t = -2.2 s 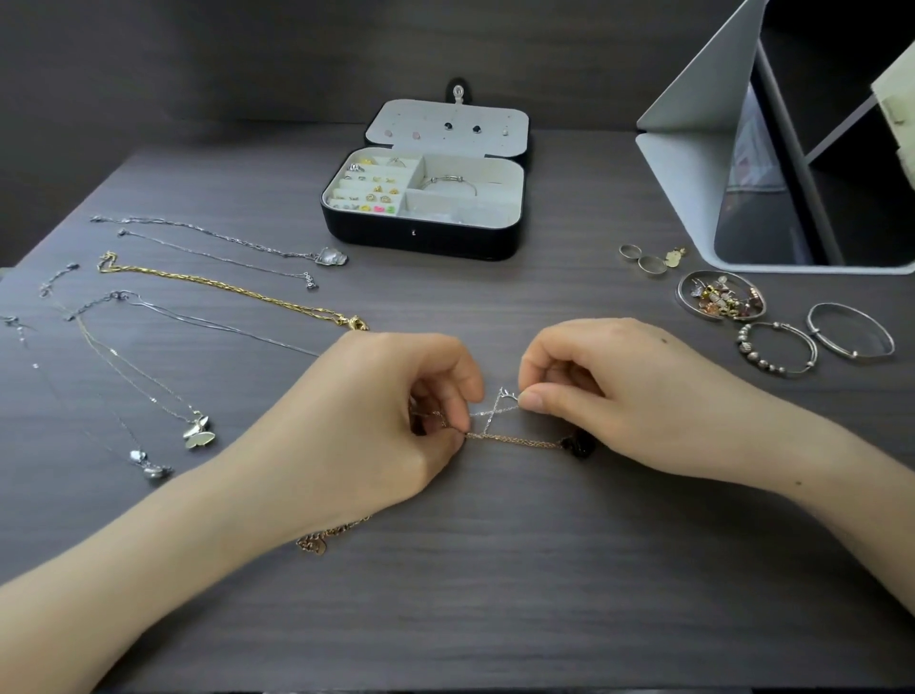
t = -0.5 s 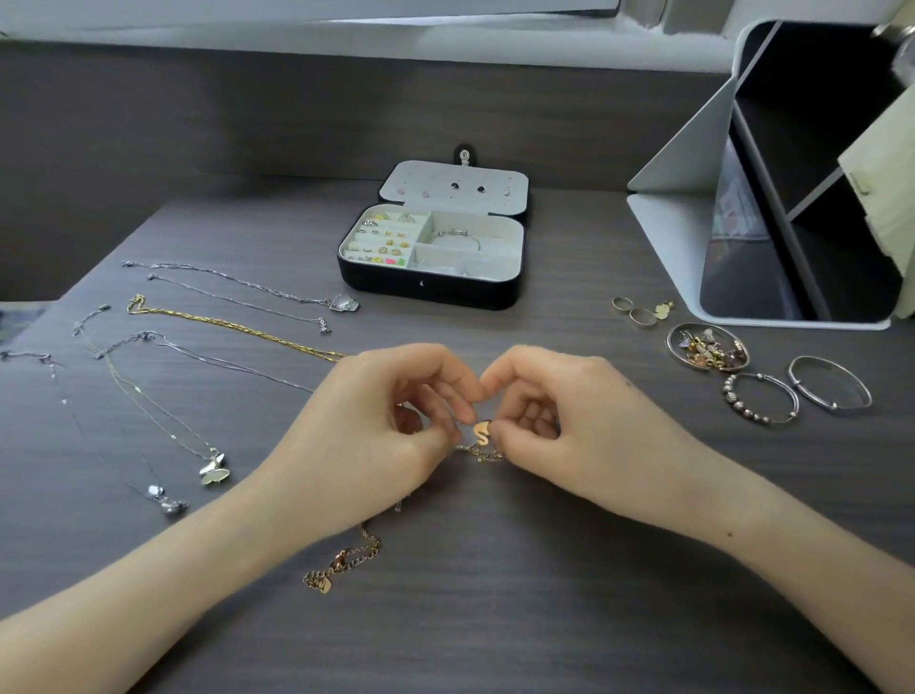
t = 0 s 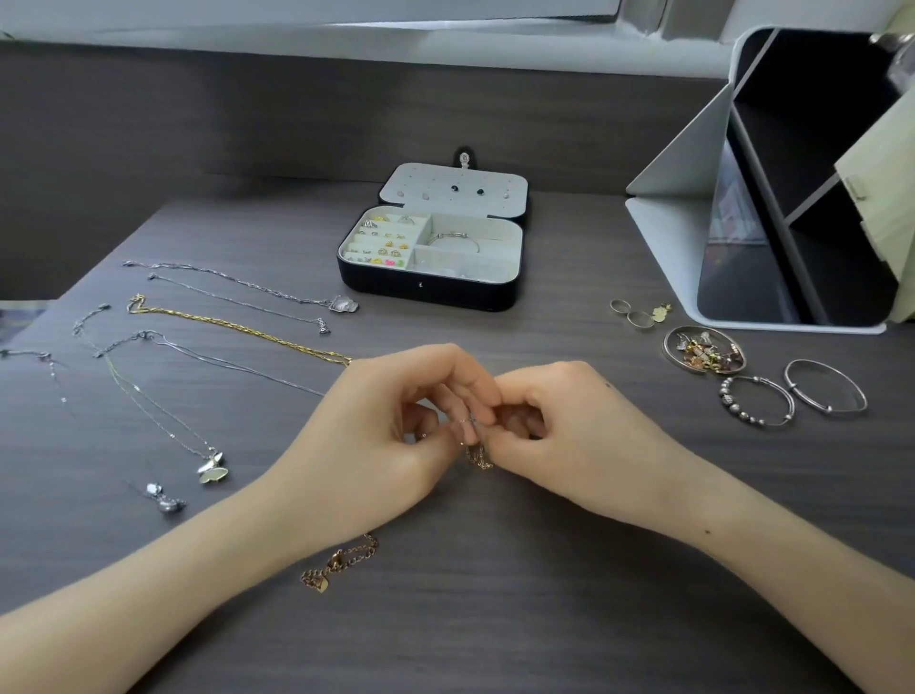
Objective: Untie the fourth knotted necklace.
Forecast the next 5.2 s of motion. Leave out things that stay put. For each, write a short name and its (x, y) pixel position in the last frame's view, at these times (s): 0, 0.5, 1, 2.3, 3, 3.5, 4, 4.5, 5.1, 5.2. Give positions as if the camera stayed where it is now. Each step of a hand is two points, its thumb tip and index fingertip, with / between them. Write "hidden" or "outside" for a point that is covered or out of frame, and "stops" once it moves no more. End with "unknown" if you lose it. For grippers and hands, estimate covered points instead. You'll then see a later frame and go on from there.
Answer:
tangled gold and silver necklaces: (475, 449) (478, 435) (476, 423) (470, 409) (466, 386) (452, 393) (453, 398) (454, 403) (449, 437) (448, 437)
left hand: (441, 432)/(498, 412) (451, 436)/(488, 406) (451, 427)/(472, 393) (434, 408)/(469, 394) (462, 402)/(461, 405) (450, 401)/(460, 386) (450, 394)/(442, 407) (443, 401)/(440, 410) (445, 434)/(433, 443) (441, 434)/(431, 442)
right hand: (482, 434)/(485, 454) (482, 429)/(478, 423) (518, 365)/(538, 381) (528, 413)/(517, 414) (545, 323)/(534, 343) (479, 319)/(471, 333) (497, 390)/(503, 383) (523, 421)/(544, 435) (466, 385)/(458, 365) (463, 382)/(473, 379)

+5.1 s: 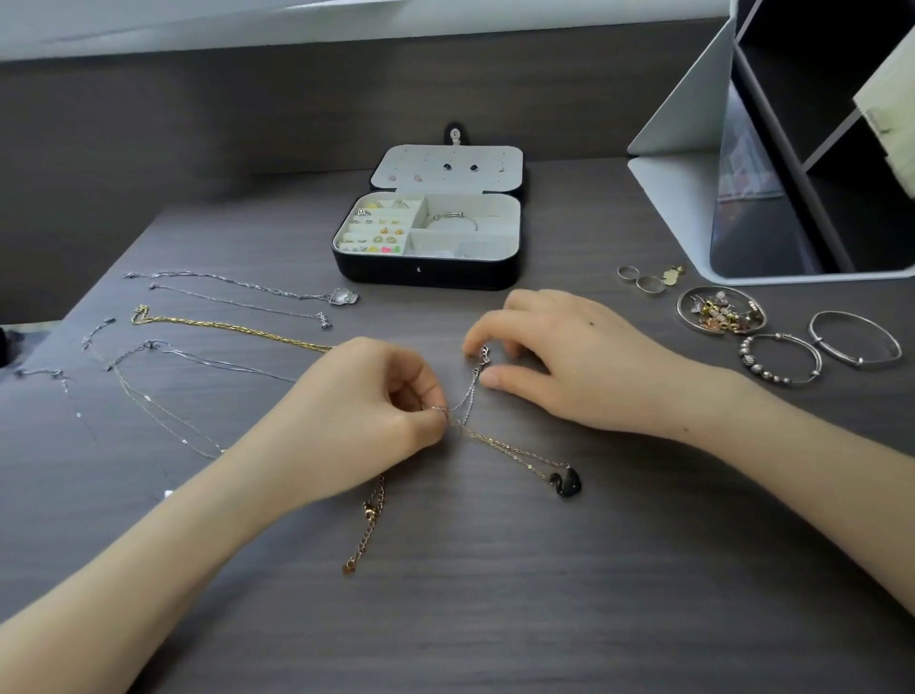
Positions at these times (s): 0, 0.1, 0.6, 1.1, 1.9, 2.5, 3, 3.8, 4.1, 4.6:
tangled gold and silver necklaces: (457, 422) (457, 422) (452, 414) (453, 409) (457, 401) (471, 426) (497, 457) (496, 466) (506, 469) (506, 469)
left hand: (454, 419)/(442, 429) (449, 419)/(440, 428) (455, 425)/(459, 409) (442, 436)/(450, 424) (463, 403)/(445, 396) (462, 422)/(443, 420) (482, 463)/(475, 464) (489, 475)/(477, 480) (481, 474)/(477, 487) (477, 491)/(471, 507)
right hand: (472, 368)/(463, 348) (469, 364)/(479, 361) (511, 356)/(518, 361) (513, 348)/(493, 371) (487, 380)/(493, 389) (506, 391)/(507, 401) (520, 439)/(524, 447) (514, 458)/(521, 451) (507, 447)/(511, 445) (489, 441)/(502, 436)

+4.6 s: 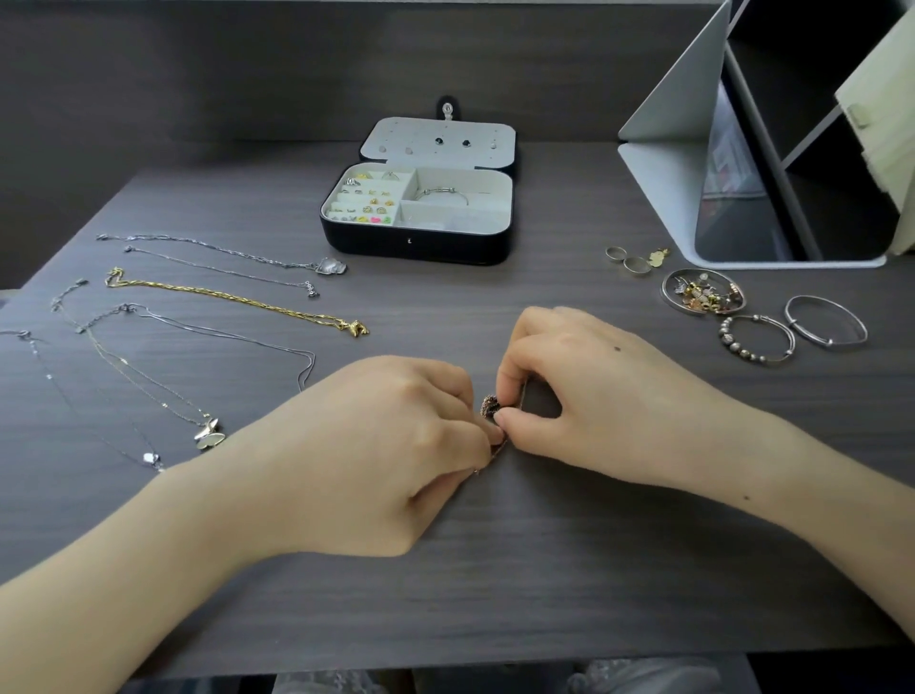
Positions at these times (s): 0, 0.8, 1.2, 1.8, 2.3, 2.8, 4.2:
tangled gold and silver necklaces: (495, 436) (461, 356) (451, 353) (439, 342) (431, 332) (429, 347) (418, 343)
left hand: (465, 456)/(459, 473) (453, 346)/(454, 356) (415, 318)/(422, 337) (415, 325)/(413, 331) (418, 342)/(425, 341) (437, 347)/(430, 344) (444, 388)/(430, 371)
right hand: (479, 409)/(491, 405) (492, 289)/(495, 313) (484, 292)/(494, 307) (500, 325)/(515, 338) (456, 261)/(456, 248) (455, 303)/(454, 294) (407, 267)/(413, 278)

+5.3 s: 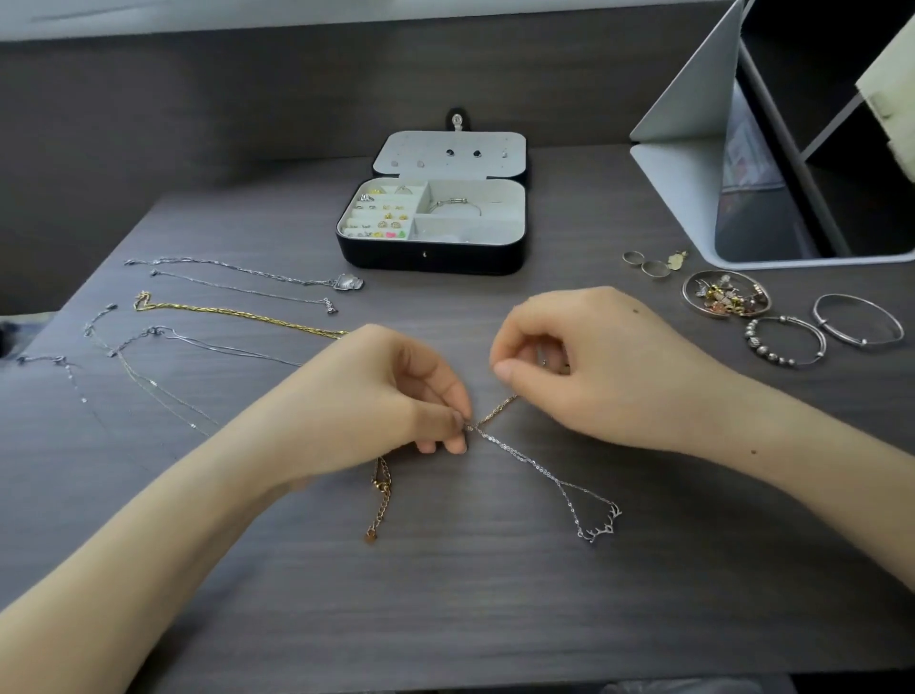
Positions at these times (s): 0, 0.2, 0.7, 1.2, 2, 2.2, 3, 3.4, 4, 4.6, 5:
tangled gold and silver necklaces: (475, 428) (470, 414) (479, 401) (480, 400) (478, 405) (481, 403) (484, 401) (493, 406) (490, 391) (490, 385) (496, 382)
left hand: (458, 425)/(471, 427) (465, 427)/(472, 418) (459, 382)/(463, 373) (489, 404)/(478, 417) (486, 409)/(483, 412) (493, 407)/(494, 409) (468, 412)/(462, 424) (505, 426)/(497, 416) (497, 399)/(501, 397) (475, 399)/(475, 401) (509, 394)/(498, 377)
right hand: (496, 359)/(489, 369) (468, 413)/(456, 415) (480, 406)/(479, 418) (476, 397)/(477, 419) (487, 400)/(493, 417) (490, 397)/(492, 412) (504, 395)/(512, 409) (496, 394)/(497, 402) (502, 389)/(493, 383) (501, 377)/(498, 392) (476, 369)/(481, 377)

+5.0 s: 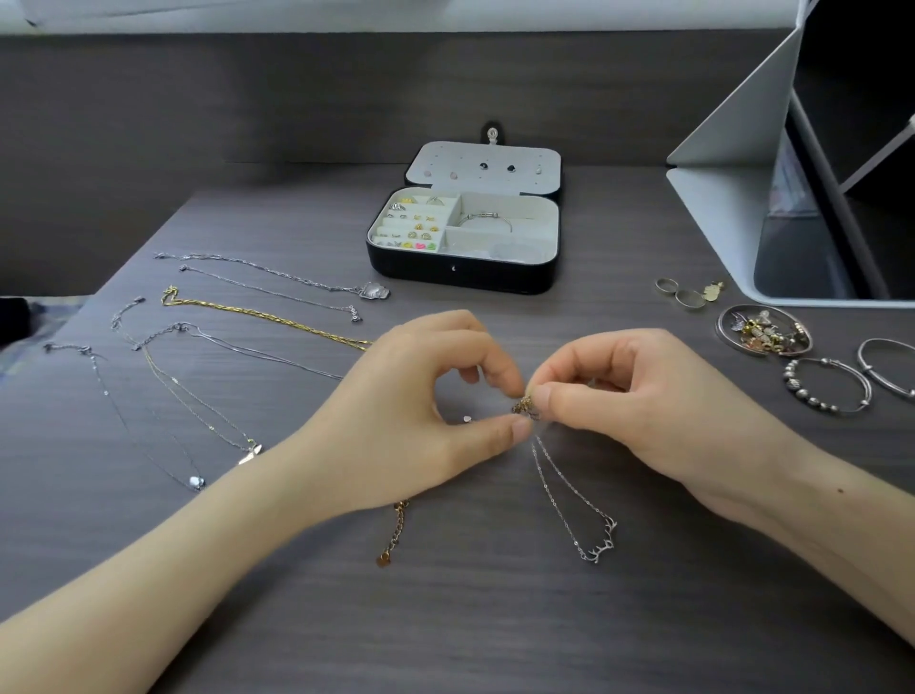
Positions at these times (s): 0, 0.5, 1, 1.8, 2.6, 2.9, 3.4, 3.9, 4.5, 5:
left hand: (538, 424)/(526, 404) (506, 405)/(508, 419) (520, 385)/(515, 401) (518, 383)/(512, 394) (510, 420)/(509, 374) (518, 427)/(515, 383) (526, 424)/(496, 374) (519, 428)/(502, 373) (504, 422)/(522, 385) (506, 419)/(526, 422)
right hand: (505, 395)/(510, 403) (530, 406)/(526, 421) (531, 411)/(533, 426) (513, 401)/(518, 419) (534, 389)/(542, 403) (518, 389)/(510, 403) (515, 401)/(530, 423) (527, 381)/(532, 403) (533, 396)/(528, 408) (511, 391)/(524, 411)

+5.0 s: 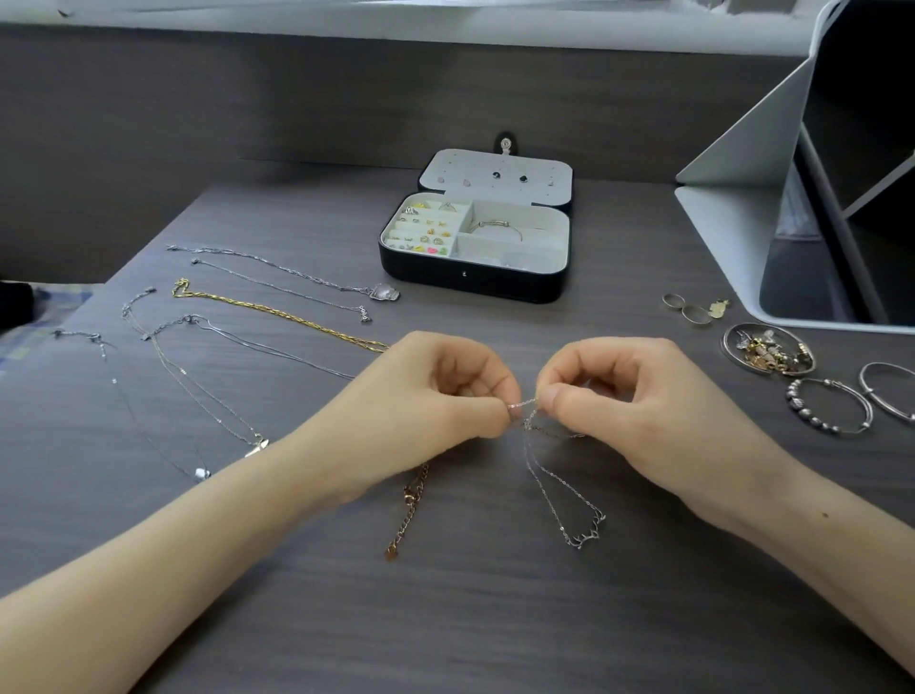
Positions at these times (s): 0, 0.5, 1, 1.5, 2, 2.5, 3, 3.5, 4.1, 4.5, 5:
tangled gold and silver necklaces: (523, 412) (510, 408) (510, 416) (516, 425) (524, 423) (531, 424) (533, 430) (530, 428) (517, 441) (514, 441) (527, 409)
left hand: (515, 425)/(535, 428) (502, 435)/(522, 403) (497, 440)/(511, 376) (530, 433)/(521, 376) (516, 441)/(528, 419) (506, 439)/(518, 431) (493, 441)/(513, 441) (488, 437)/(537, 435) (474, 438)/(572, 404) (478, 442)/(570, 403) (496, 465)/(592, 397)
right hand: (521, 397)/(533, 417) (516, 418)/(502, 415) (501, 423)/(517, 427) (508, 420)/(534, 431) (541, 409)/(557, 413) (565, 366)/(577, 377) (557, 367)/(583, 377) (569, 366)/(551, 390) (573, 434)/(568, 418) (553, 443)/(564, 439) (524, 384)/(521, 380)

